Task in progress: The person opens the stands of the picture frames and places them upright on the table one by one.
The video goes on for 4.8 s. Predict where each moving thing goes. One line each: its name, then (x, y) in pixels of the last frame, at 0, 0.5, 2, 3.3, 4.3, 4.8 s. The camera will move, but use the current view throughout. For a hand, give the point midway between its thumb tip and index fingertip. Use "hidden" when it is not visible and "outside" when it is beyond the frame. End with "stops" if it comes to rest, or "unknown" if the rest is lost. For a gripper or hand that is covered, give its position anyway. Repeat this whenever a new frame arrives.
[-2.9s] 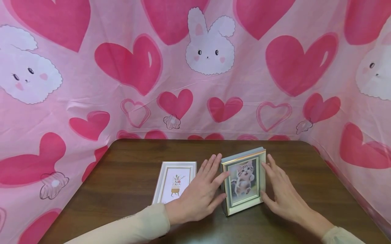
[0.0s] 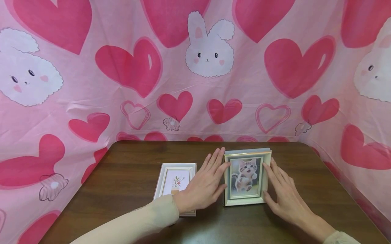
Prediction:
left hand: (229, 177) (229, 174) (231, 167) (229, 167) (217, 197) (214, 205)
right hand: (267, 181) (267, 181) (268, 177) (271, 176) (242, 191) (230, 198)

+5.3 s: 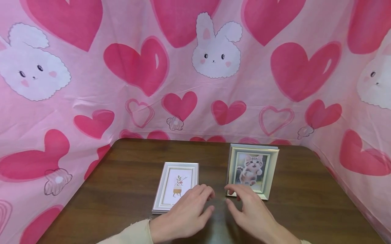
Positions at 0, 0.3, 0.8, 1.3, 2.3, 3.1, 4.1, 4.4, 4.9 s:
left hand: (214, 206) (209, 201) (201, 193) (194, 184) (173, 179) (161, 183) (162, 187) stops
right hand: (226, 198) (221, 197) (214, 193) (208, 188) (200, 184) (195, 187) (192, 188) stops

